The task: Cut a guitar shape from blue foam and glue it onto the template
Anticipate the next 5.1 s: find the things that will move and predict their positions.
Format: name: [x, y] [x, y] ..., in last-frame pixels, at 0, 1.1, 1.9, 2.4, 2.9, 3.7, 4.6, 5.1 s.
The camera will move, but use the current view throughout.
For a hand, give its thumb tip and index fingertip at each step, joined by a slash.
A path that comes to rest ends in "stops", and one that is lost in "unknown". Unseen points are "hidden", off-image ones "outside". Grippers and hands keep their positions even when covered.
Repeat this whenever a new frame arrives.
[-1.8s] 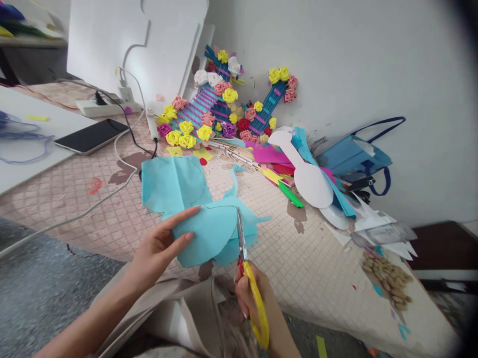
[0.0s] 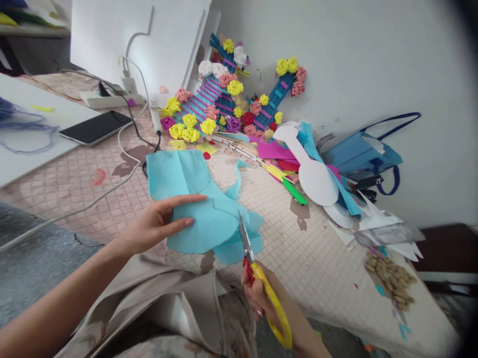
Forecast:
scissors with yellow and red handles: [254, 266] [257, 273] [257, 273] [257, 274] [257, 276] stops
light blue foam sheet: [197, 205] [192, 206] [192, 209] [192, 210] [192, 211] [195, 214] stops
left hand: [194, 223]/[205, 200] [187, 222]/[204, 200] [187, 224]/[208, 204] [185, 226]/[208, 205] [186, 227]/[208, 207] [189, 231]/[211, 211] [190, 233]/[212, 214] [190, 235]/[212, 215]
right hand: [249, 277]/[243, 283] [254, 286]/[253, 296] unknown

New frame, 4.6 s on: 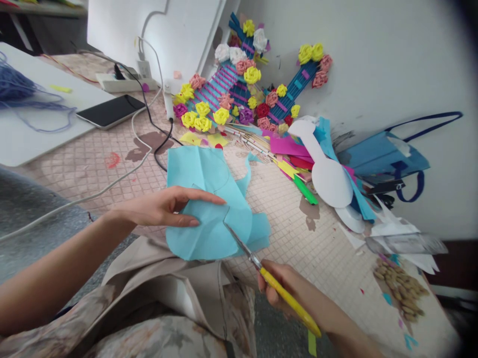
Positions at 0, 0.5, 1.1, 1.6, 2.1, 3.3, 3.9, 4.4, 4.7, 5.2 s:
scissors with yellow and red handles: [262, 271] [262, 272] [293, 271] [277, 237] [285, 242] [285, 265] [282, 261] [283, 263] [286, 265] [286, 268]
light blue foam sheet: [207, 205] [207, 205] [212, 200] [223, 199] [226, 201] [226, 199] [223, 200] [222, 201] [221, 202] [221, 205]
left hand: [200, 222]/[223, 205] [200, 224]/[223, 206] [210, 223]/[216, 181] [227, 236]/[221, 193] [223, 210]/[225, 200] [225, 211]/[224, 190] [228, 215]/[226, 191] unknown
right hand: [259, 293]/[261, 296] [259, 290]/[261, 293] [297, 286]/[278, 284] [251, 234]/[253, 228] [260, 243]/[258, 231] [280, 274]/[283, 258] [278, 266]/[282, 251] [279, 270]/[281, 255] [282, 277]/[284, 265] [285, 283]/[285, 282]

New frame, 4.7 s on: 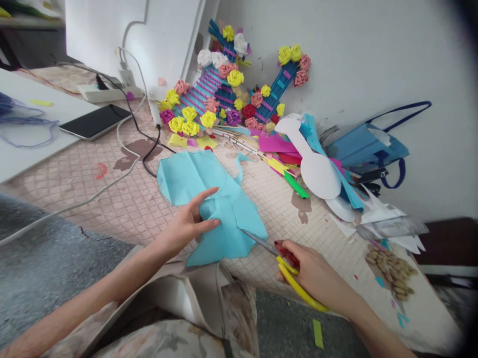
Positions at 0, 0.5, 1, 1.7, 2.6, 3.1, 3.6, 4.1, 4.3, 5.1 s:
left hand: [223, 220]/[218, 189] [222, 215]/[214, 181] [222, 215]/[215, 183] [221, 219]/[220, 190] [225, 220]/[219, 197] [228, 221]/[210, 183] unknown
right hand: [277, 272]/[278, 259] [279, 277]/[280, 276] [279, 275]/[279, 278] [280, 276]/[285, 277] [268, 272]/[269, 261] [269, 276]/[269, 273] [273, 275]/[275, 275] [281, 274]/[281, 272] [283, 276]/[283, 271] [283, 276]/[285, 271]

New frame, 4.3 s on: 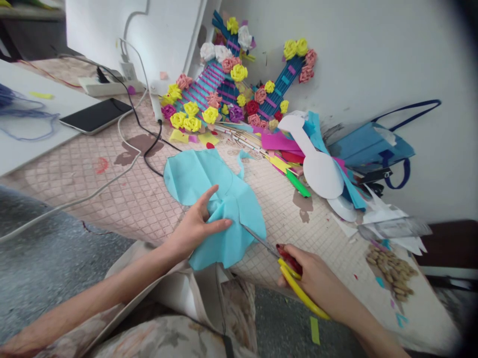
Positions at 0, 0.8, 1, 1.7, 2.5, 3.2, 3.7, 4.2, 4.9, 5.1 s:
scissors with yellow and red handles: [282, 262] [282, 262] [282, 262] [280, 262] [277, 255] [286, 250] [288, 254] [289, 256] [295, 258] [300, 256]
light blue foam sheet: [216, 204] [217, 205] [217, 205] [216, 205] [222, 202] [226, 202] [226, 205] [226, 212] [227, 214] [231, 212]
left hand: [234, 219]/[218, 187] [233, 220]/[220, 188] [232, 221]/[221, 188] [235, 220]/[220, 188] [241, 217]/[236, 198] [218, 200]/[228, 194] [254, 211]/[263, 188] [250, 219]/[251, 209] [258, 217]/[268, 207] [264, 209]/[271, 197]
right hand: [283, 274]/[283, 269] [283, 274]/[285, 269] [283, 275]/[285, 268] [278, 277]/[283, 270] [271, 267]/[270, 271] [282, 259]/[284, 270] [283, 266]/[288, 269] [285, 268]/[289, 262] [293, 272]/[293, 250] [299, 269]/[299, 246]

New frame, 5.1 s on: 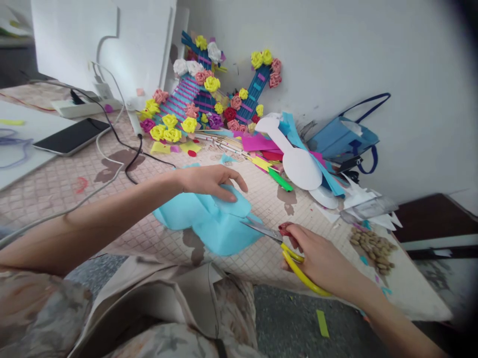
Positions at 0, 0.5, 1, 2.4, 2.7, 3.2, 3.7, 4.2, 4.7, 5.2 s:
scissors with yellow and red handles: [283, 247] [280, 246] [279, 247] [280, 248] [280, 248] [281, 249] [283, 250] [291, 227] [290, 214] [302, 217]
light blue foam sheet: [211, 213] [212, 214] [212, 215] [211, 215] [211, 215] [211, 215] [212, 215] [219, 207] [223, 208] [222, 203]
left hand: [240, 206]/[248, 195] [239, 203]/[251, 193] [238, 205]/[250, 195] [240, 206]/[256, 196] [239, 206]/[256, 196] [241, 206]/[257, 196] [243, 206]/[259, 198] [252, 189]/[261, 181] [254, 192]/[263, 170] [232, 187]/[229, 185]
right hand: [283, 258]/[282, 237] [277, 258]/[279, 236] [274, 261]/[279, 239] [276, 263]/[279, 241] [276, 262]/[281, 245] [278, 262]/[280, 245] [280, 263]/[281, 242] [277, 228]/[276, 225] [270, 218]/[275, 214] [282, 220]/[288, 216]

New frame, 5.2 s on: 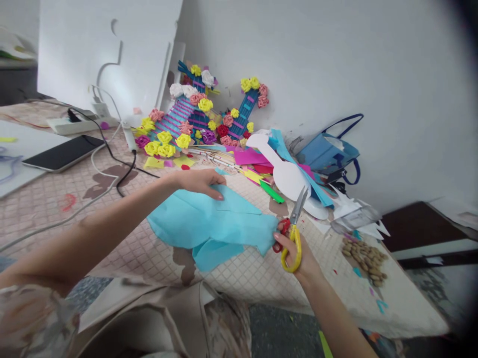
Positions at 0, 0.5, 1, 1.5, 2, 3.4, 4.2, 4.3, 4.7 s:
scissors with yellow and red handles: [292, 230] [281, 244] [291, 249] [288, 255] [281, 266] [272, 262] stops
light blue foam sheet: [214, 218] [208, 226] [209, 229] [207, 235] [205, 238] [205, 243] stops
left hand: [224, 202]/[221, 199] [215, 204]/[218, 202] [203, 217]/[218, 209] [201, 225]/[216, 217] [196, 226]/[214, 218] [196, 233]/[216, 224] stops
right hand: [273, 233]/[279, 229] [263, 249]/[269, 246] [268, 252]/[273, 249] [277, 265]/[281, 254] [279, 274]/[280, 259] [269, 271]/[267, 251] [269, 270]/[268, 251] stops

